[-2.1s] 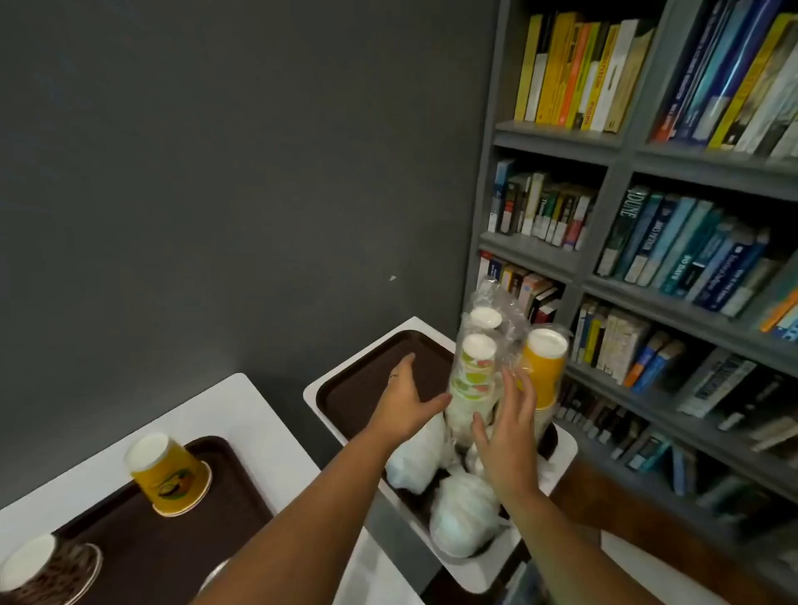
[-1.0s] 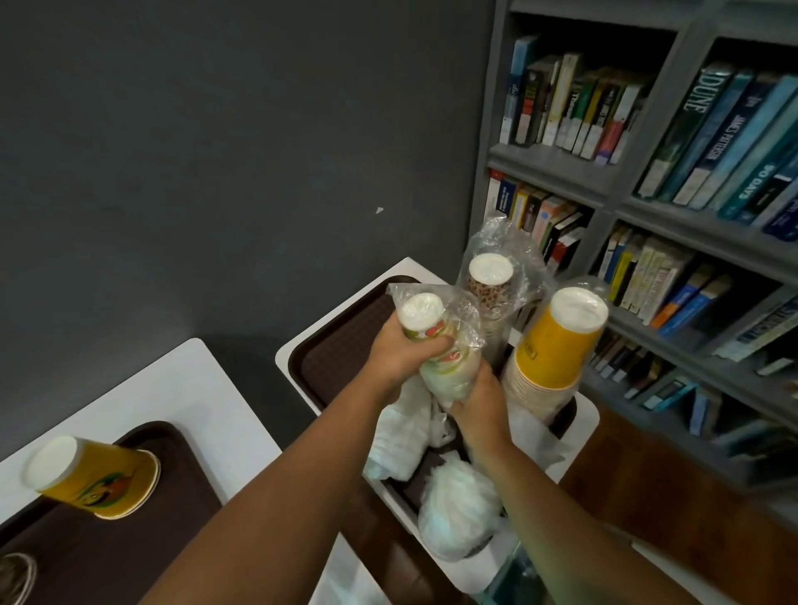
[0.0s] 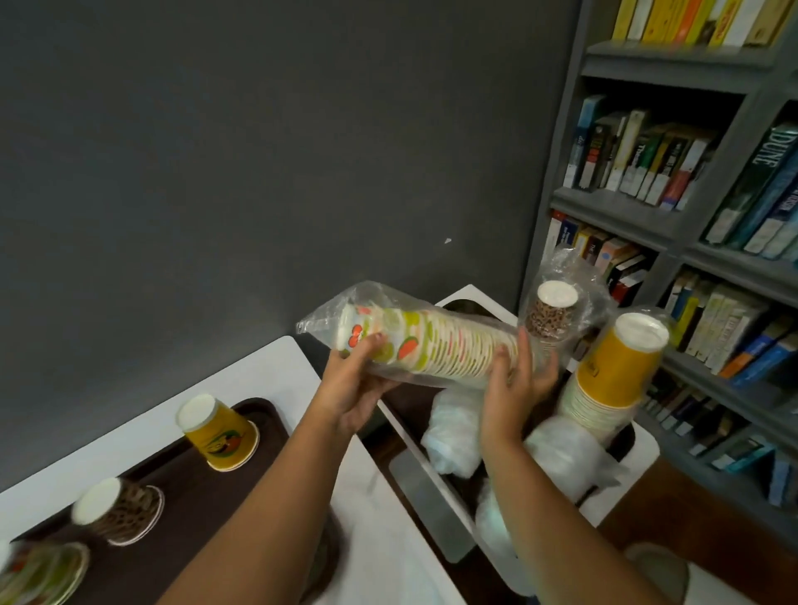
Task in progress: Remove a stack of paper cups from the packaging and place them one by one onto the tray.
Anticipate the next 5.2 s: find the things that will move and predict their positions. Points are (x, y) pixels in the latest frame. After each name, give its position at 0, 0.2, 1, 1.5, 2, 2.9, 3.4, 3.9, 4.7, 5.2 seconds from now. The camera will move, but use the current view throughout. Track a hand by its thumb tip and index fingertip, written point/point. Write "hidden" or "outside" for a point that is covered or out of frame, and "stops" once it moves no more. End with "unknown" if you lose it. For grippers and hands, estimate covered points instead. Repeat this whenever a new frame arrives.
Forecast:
stack of fruit-print paper cups: (426, 343) (376, 364) outside outside outside outside outside outside outside outside
clear plastic cup sleeve: (411, 337) (362, 359) outside outside outside outside outside outside outside outside
left hand: (388, 337)/(388, 323) (329, 376)/(323, 354) outside outside outside outside outside outside outside outside
right hand: (499, 343)/(524, 326) (463, 330)/(484, 350) outside/(163, 465) outside outside outside outside outside outside outside

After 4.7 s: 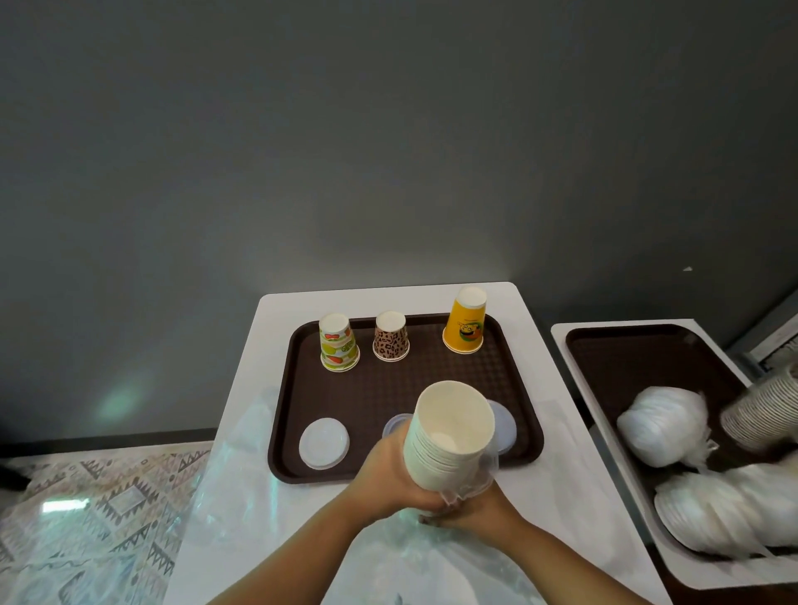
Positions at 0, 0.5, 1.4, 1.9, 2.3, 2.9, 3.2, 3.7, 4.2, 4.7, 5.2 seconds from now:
stack of fruit-print paper cups: (444, 452) (400, 412) (352, 438) (330, 454) (305, 463) (298, 431) (296, 419) (296, 418) (296, 431) (306, 441) (310, 431)
clear plastic cup sleeve: (455, 486) (400, 474) (372, 493) (319, 514) (297, 504) (303, 473) (305, 454) (301, 453) (298, 468) (308, 472) (313, 468)
fruit-print paper cup: hidden hidden (359, 391) (326, 400) (295, 392) (327, 340) (337, 294) (327, 328) (296, 313) stops
fruit-print paper cup: hidden hidden hidden hidden hidden hidden hidden hidden (253, 368) (262, 360) (320, 342)
left hand: (454, 500)/(437, 433) (423, 446)/(407, 394) (368, 530)/(347, 435) (358, 434)/(344, 375) (336, 434)/(322, 371) (327, 401)/(296, 361) (324, 391)/(292, 355) (325, 392)/(289, 355) (329, 406)/(290, 361) (333, 405)/(300, 372) (333, 395)/(296, 364)
right hand: (433, 515)/(437, 468) (394, 497)/(391, 432) (347, 419)/(360, 351) (316, 422)/(326, 358) (303, 415)/(284, 342) (346, 380)/(327, 327) (326, 327)/(341, 285) (319, 333)/(331, 292) (269, 404)/(259, 349) (294, 377)/(259, 334) (363, 387)/(324, 349)

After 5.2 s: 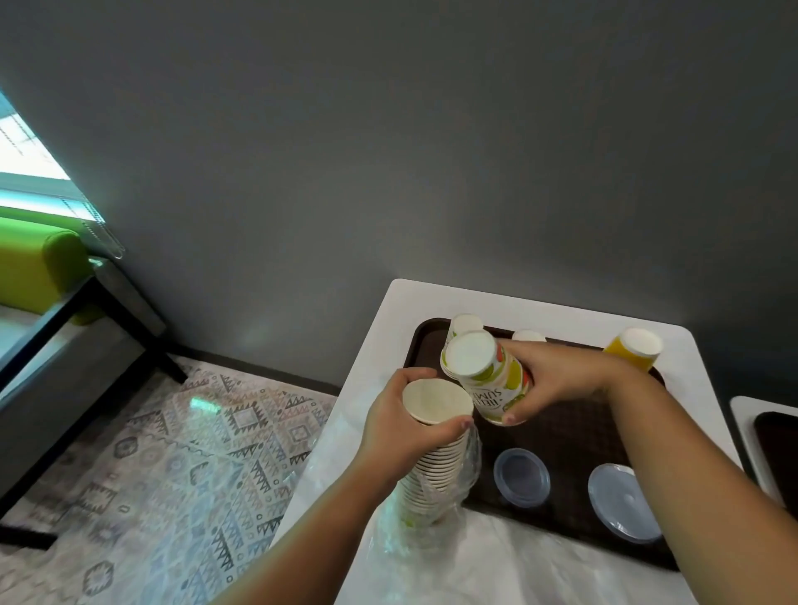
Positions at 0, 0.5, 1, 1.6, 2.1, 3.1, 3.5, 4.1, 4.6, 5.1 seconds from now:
stack of fruit-print paper cups: (436, 452) (428, 438) (425, 436) (431, 461) (430, 473) (428, 447) (429, 446) (432, 462) (430, 477) (429, 458)
clear plastic cup sleeve: (434, 493) (431, 477) (426, 476) (432, 497) (433, 502) (434, 480) (433, 481) (434, 494) stops
fruit-print paper cup: (486, 375) (478, 297) (459, 336) (459, 335) (459, 335) (459, 335) hidden hidden hidden hidden
fruit-print paper cup: hidden hidden hidden (427, 408) (439, 417) (468, 293) (460, 334) (451, 346) stops
fruit-print paper cup: hidden hidden hidden hidden hidden hidden hidden (432, 411) (445, 392) (462, 307)
left hand: (468, 422)/(434, 375) (460, 410)/(426, 366) (460, 409)/(424, 363) (472, 440)/(432, 373) (475, 446)/(437, 397) (461, 421)/(429, 380) (461, 423)/(429, 380) (466, 442)/(420, 386) (463, 435)/(422, 393) (464, 432)/(423, 385)
right hand: (501, 423)/(466, 367) (454, 320)/(476, 290) (457, 337)/(465, 303) (411, 435)/(421, 376) (443, 401)/(425, 340) (449, 320)/(470, 295) (455, 320)/(460, 294) (418, 441)/(412, 387) (472, 396)/(442, 342) (446, 341)/(457, 293)

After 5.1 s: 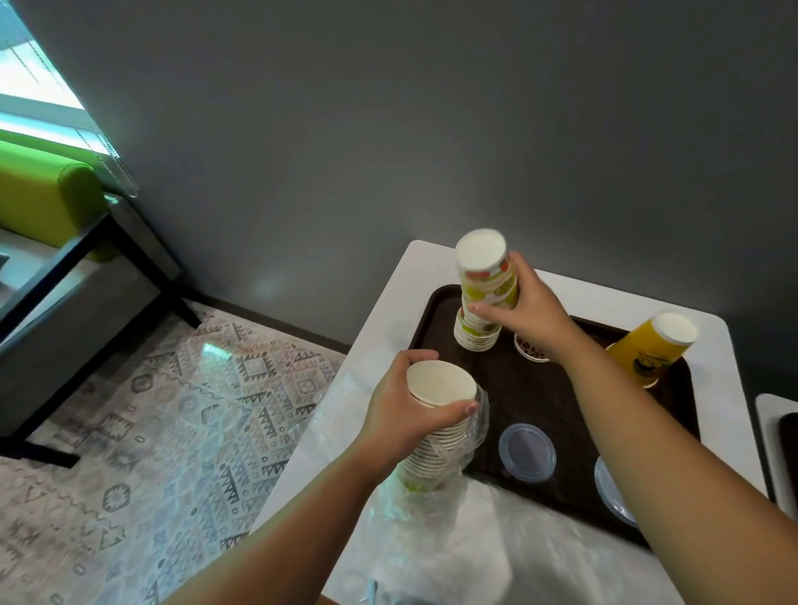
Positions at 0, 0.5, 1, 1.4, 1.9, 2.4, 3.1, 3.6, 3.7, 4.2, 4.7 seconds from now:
clear plastic cup sleeve: (438, 462) (436, 458) (435, 464) (425, 497) (424, 501) (419, 498) (430, 486) (422, 474) (424, 470) (429, 461) (431, 468)
fruit-print paper cup: (486, 273) (482, 299) (485, 302) (485, 302) (485, 302) (485, 302) (485, 302) (485, 302) (485, 302) (485, 302) hidden
fruit-print paper cup: hidden hidden hidden hidden hidden hidden (437, 403) (464, 361) (468, 358) (495, 258) (484, 296)
left hand: (475, 404)/(436, 352) (473, 404)/(436, 351) (472, 404)/(436, 353) (467, 442)/(431, 374) (459, 471)/(422, 391) (464, 472)/(421, 379) (464, 435)/(432, 374) (459, 409)/(419, 362) (461, 409)/(420, 361) (466, 408)/(423, 357) (468, 416)/(427, 357)
right hand: (465, 308)/(482, 258) (472, 279)/(496, 246) (450, 342)/(435, 313) (422, 478)/(438, 366) (410, 478)/(430, 387) (407, 496)/(420, 425) (413, 424)/(413, 357) (493, 382)/(458, 331) (487, 398)/(458, 344) (466, 276)/(497, 245) (466, 273)/(481, 237)

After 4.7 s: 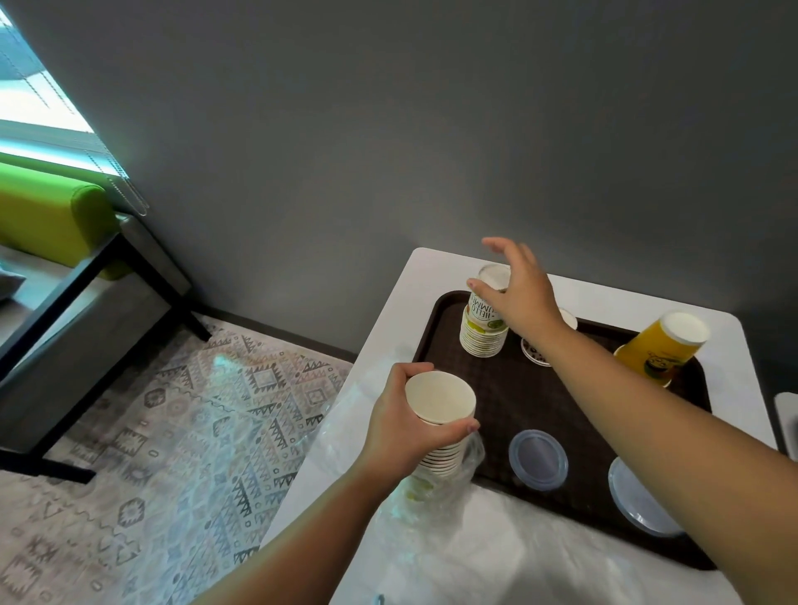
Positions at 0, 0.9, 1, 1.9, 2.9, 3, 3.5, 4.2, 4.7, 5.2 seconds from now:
stack of fruit-print paper cups: (438, 432) (444, 462) (442, 466) (443, 436) (441, 448) (441, 454) (447, 460) (454, 439) stops
clear plastic cup sleeve: (439, 479) (445, 496) (445, 496) (447, 479) (442, 491) (442, 498) (449, 492) (454, 483) stops
fruit-print paper cup: hidden (452, 438) (458, 429) (503, 248) (485, 294) (485, 294) (485, 294) (485, 294) (485, 294) hidden
fruit-print paper cup: hidden hidden hidden hidden (443, 411) (442, 417) (455, 409) (469, 315) (494, 280) (493, 288)
left hand: (475, 424)/(432, 366) (485, 449)/(446, 393) (481, 443)/(441, 393) (478, 429)/(444, 375) (486, 454)/(439, 388) (482, 458)/(440, 394) (487, 451)/(445, 388) (489, 449)/(448, 386) (485, 442)/(443, 380) (485, 448)/(441, 388)
right hand: (469, 279)/(483, 243) (432, 427)/(426, 368) (444, 399)/(428, 339) (475, 280)/(497, 244) (425, 441)/(421, 379) (425, 443)/(423, 382) (450, 429)/(423, 365) (468, 354)/(463, 294) (477, 272)/(502, 233) (433, 372)/(427, 332)

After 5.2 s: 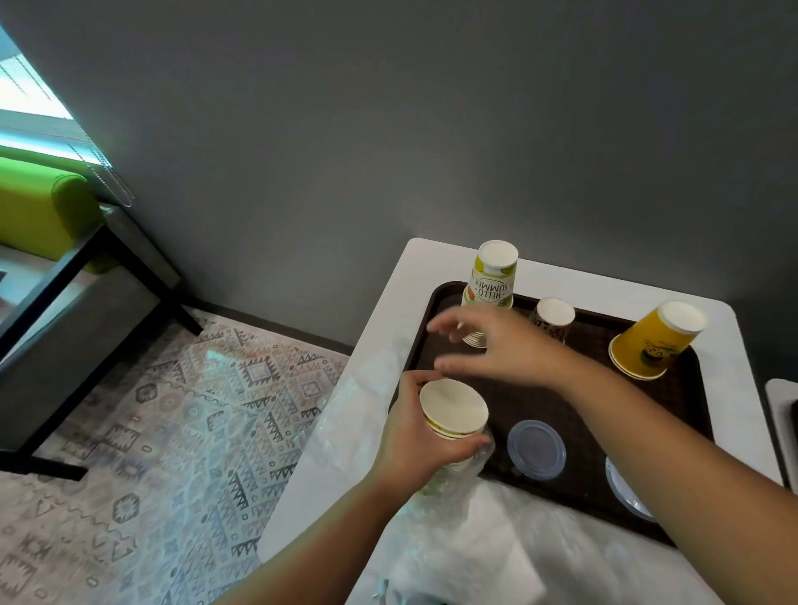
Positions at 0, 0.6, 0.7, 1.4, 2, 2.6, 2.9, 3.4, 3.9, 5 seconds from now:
stack of fruit-print paper cups: (450, 430) (447, 456) (443, 455) (451, 435) (452, 430) (446, 435) (446, 456) (449, 442) (456, 437) (448, 438)
fruit-print paper cup: (453, 410) (454, 403) (464, 396) (521, 217) (493, 272) (493, 272) (493, 272) (493, 272) (493, 272) hidden
fruit-print paper cup: hidden hidden hidden hidden hidden (448, 415) (451, 409) (480, 403) (516, 218) (494, 265)
left hand: (486, 440)/(441, 381) (479, 444)/(442, 397) (478, 445)/(441, 396) (485, 439)/(448, 382) (483, 440)/(447, 382) (492, 456)/(437, 379) (488, 450)/(451, 394) (484, 448)/(448, 396) (488, 448)/(456, 391) (483, 472)/(437, 393)
right hand: (433, 365)/(426, 324) (452, 417)/(427, 352) (478, 404)/(444, 343) (484, 249)/(520, 212) (481, 269)/(507, 228) (432, 442)/(430, 384) (439, 425)/(424, 366) (499, 444)/(469, 385) (479, 246)/(525, 204) (433, 458)/(429, 395)

